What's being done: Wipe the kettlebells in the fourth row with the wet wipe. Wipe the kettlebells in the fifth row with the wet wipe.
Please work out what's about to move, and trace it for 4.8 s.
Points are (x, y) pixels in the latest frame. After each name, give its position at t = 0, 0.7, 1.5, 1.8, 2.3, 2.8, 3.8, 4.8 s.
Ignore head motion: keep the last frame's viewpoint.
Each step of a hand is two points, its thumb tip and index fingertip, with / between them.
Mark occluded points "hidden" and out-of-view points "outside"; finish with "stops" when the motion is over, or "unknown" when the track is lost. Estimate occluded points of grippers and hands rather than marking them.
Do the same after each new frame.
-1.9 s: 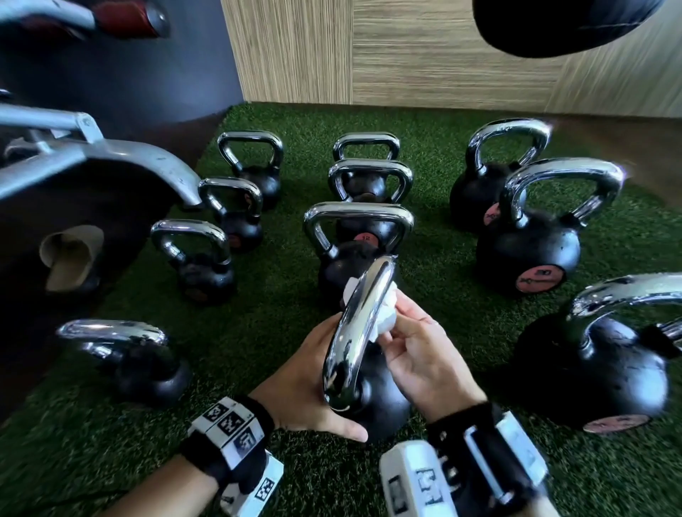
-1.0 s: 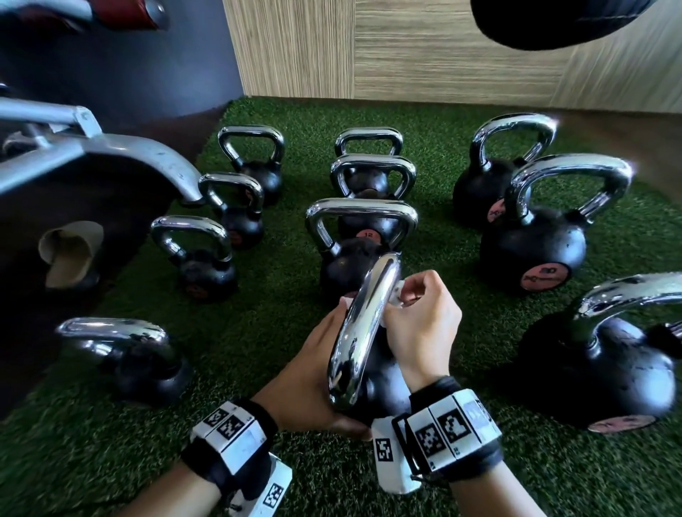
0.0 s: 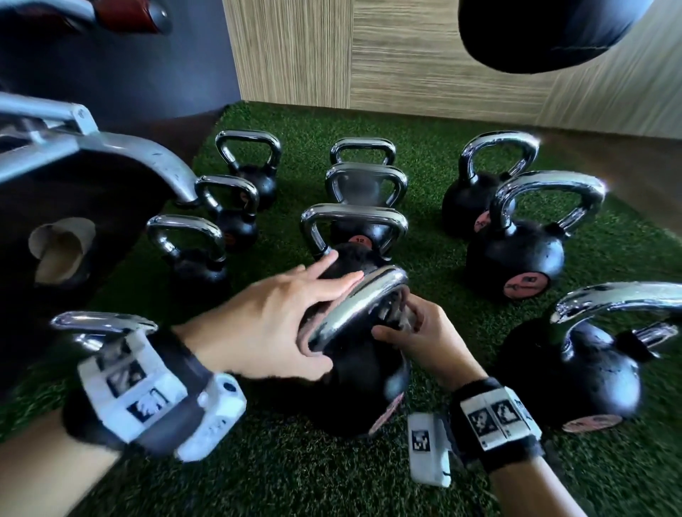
white wet wipe: (406, 317) (433, 369) outside outside outside outside outside (624, 260)
black kettlebell with chrome handle: (581, 360) (581, 360) (594, 360) (595, 354) (582, 353) (584, 350) (596, 351) (594, 352)
left hand: (331, 366)/(365, 265) (376, 348)/(424, 258) (608, 346)/(525, 335) (586, 327)/(523, 330) (571, 322)/(507, 314) (580, 320)/(523, 312) (586, 321)/(538, 318) (613, 262)/(611, 238)
right hand: (371, 332)/(377, 308) (407, 370)/(414, 350) outside outside outside outside/(677, 298) (674, 360)/(667, 362) (664, 360)/outside

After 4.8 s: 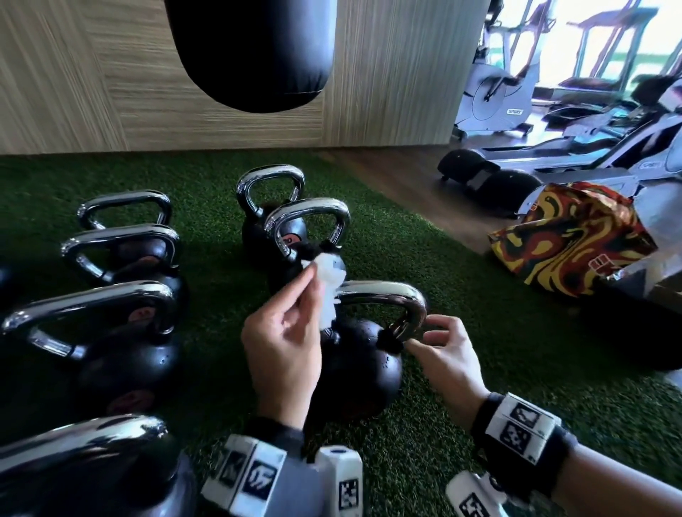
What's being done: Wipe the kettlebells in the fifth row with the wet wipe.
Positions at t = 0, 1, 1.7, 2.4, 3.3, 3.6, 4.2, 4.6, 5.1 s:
white wet wipe: (327, 284) (308, 321) (329, 317) (350, 301) (373, 301) (379, 343) (366, 358) (342, 326) (369, 300)
black kettlebell with chrome handle: (360, 352) (357, 350) (366, 348) (367, 341) (371, 340) (364, 338) (359, 343) (365, 350) (365, 350)
left hand: (320, 289)/(314, 268) (294, 316)/(293, 305) (337, 310)/(323, 307) (349, 295)/(346, 293) (367, 317)/(373, 302) (375, 359)/(380, 338) (364, 386)/(365, 351) (335, 330)/(332, 308) (343, 291)/(365, 292)
right hand: (399, 339)/(418, 321) (382, 344)/(390, 324) (410, 389)/(396, 371) (358, 340)/(364, 322) (375, 345)/(367, 322) (374, 343)/(369, 327) (359, 347)/(369, 342) (400, 286)/(399, 265) (372, 315)/(374, 285)

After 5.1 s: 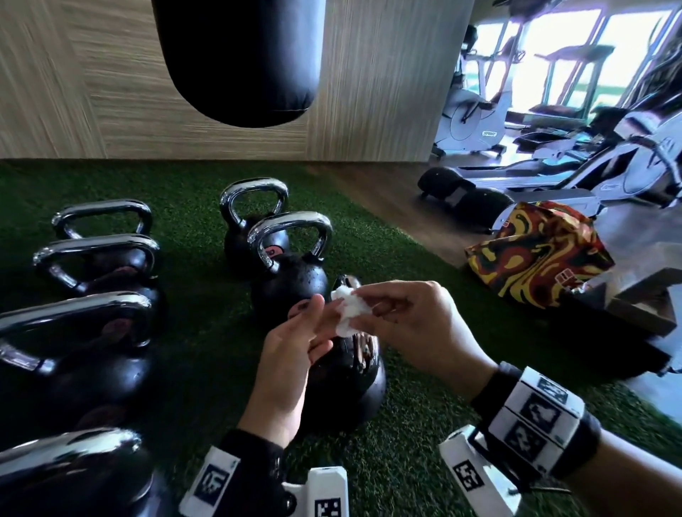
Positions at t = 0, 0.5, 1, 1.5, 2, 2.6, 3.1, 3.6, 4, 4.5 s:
white wet wipe: (350, 311) (408, 314) (375, 318) (369, 295) (368, 278) (345, 327) (342, 363) (323, 364) (308, 365) (355, 321)
black kettlebell with chrome handle: (347, 362) (352, 356) (348, 350) (343, 349) stops
left hand: (325, 302)/(346, 303) (384, 379)/(322, 337) (355, 389)/(333, 329) (355, 385)/(326, 331) (356, 387)/(325, 330) (354, 378)/(327, 333) (348, 387)/(322, 334) (359, 394)/(325, 334) stops
right hand: (352, 326)/(354, 297) (406, 312)/(408, 309) (375, 315)/(377, 318) (361, 297)/(366, 291) (373, 286)/(376, 275) (352, 350)/(352, 331) (341, 382)/(346, 366) (340, 363)/(341, 369) (342, 363)/(327, 360) (358, 329)/(344, 313)

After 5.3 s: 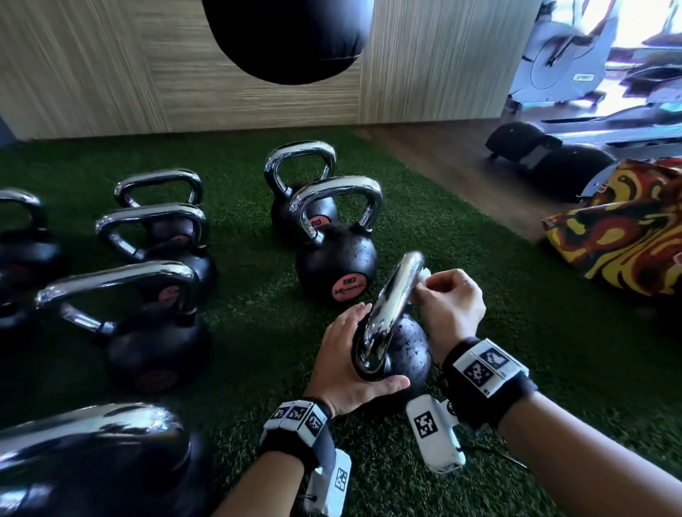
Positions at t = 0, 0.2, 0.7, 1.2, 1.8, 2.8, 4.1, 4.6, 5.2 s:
white wet wipe: (423, 277) (421, 276) (426, 292) (442, 274) (465, 248) (368, 149) (384, 190) (386, 224) (359, 202)
black kettlebell with chrome handle: (336, 243) (336, 243) (336, 243) (336, 243) (336, 243) (325, 222) (333, 227) (332, 223) (322, 191)
left hand: (406, 382)/(368, 307) (406, 382)/(367, 308) (410, 380)/(357, 295) (383, 346)/(391, 279) (332, 304)/(375, 271) (326, 250)/(312, 244) (332, 253)/(317, 246) (332, 249)/(317, 242) (340, 191)/(356, 206)
right hand: (417, 283)/(428, 283) (416, 283)/(425, 279) (416, 292)/(426, 289) (422, 270)/(396, 261) (466, 251)/(445, 243) (360, 152)/(353, 146) (384, 187)/(374, 177) (386, 226)/(375, 225) (359, 206)/(358, 190)

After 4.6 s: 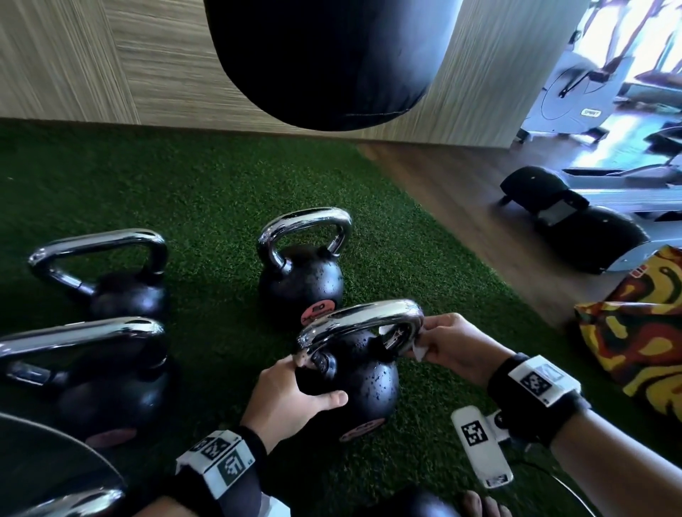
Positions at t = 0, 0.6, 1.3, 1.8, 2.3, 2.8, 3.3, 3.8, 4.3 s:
white wet wipe: (418, 348) (404, 370) (367, 319) (345, 336) (299, 364) (294, 371) (347, 292) (347, 287) (360, 300)
black kettlebell with chrome handle: (355, 371) (358, 374) (358, 374) (362, 370) (352, 371) (357, 373) (368, 360) stops
left hand: (347, 395)/(325, 373) (376, 346)/(394, 360) (361, 309)/(361, 289) (327, 336)/(328, 311) (295, 376)/(293, 356) (312, 371)/(316, 389) (346, 297)/(330, 325) (354, 289)/(353, 304) (355, 305)/(354, 294)
right hand: (417, 349)/(404, 346) (406, 384)/(405, 354) (412, 369)/(408, 325) (378, 363)/(381, 347) (379, 366)/(377, 332) (383, 373)/(381, 341) (397, 372)/(374, 366) (356, 366)/(361, 334) (368, 370)/(358, 343)

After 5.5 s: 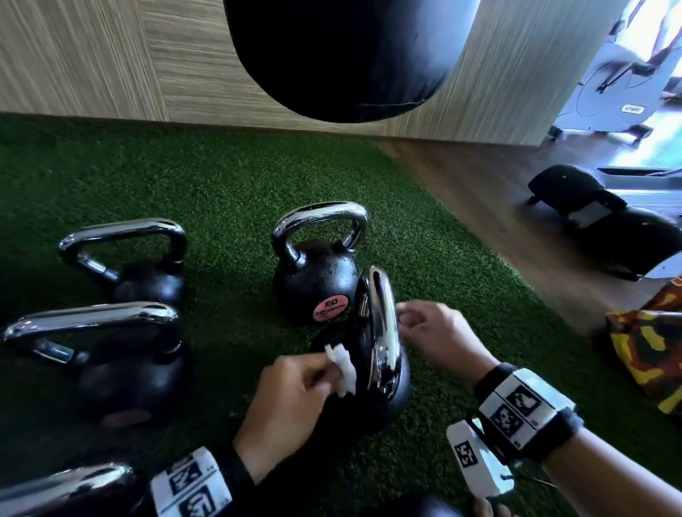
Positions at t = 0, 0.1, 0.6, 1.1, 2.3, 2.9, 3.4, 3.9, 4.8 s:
white wet wipe: (341, 368) (339, 337) (355, 324) (414, 309) (392, 273) (386, 303) (369, 387) (358, 407) (346, 374)
left hand: (346, 366)/(353, 385) (339, 342)/(346, 342) (337, 306)/(348, 287) (399, 397)/(346, 320) (369, 421)/(360, 319) (371, 421)/(359, 318) (378, 415)/(357, 319) (376, 414)/(357, 318) (378, 421)/(360, 357)
right hand: (389, 328)/(389, 309) (403, 299)/(397, 282) (362, 337)/(355, 310) (419, 314)/(423, 303) (393, 291)/(394, 277) (390, 314)/(391, 304) (375, 391)/(382, 374) (374, 385)/(388, 381) (366, 373)/(359, 374)

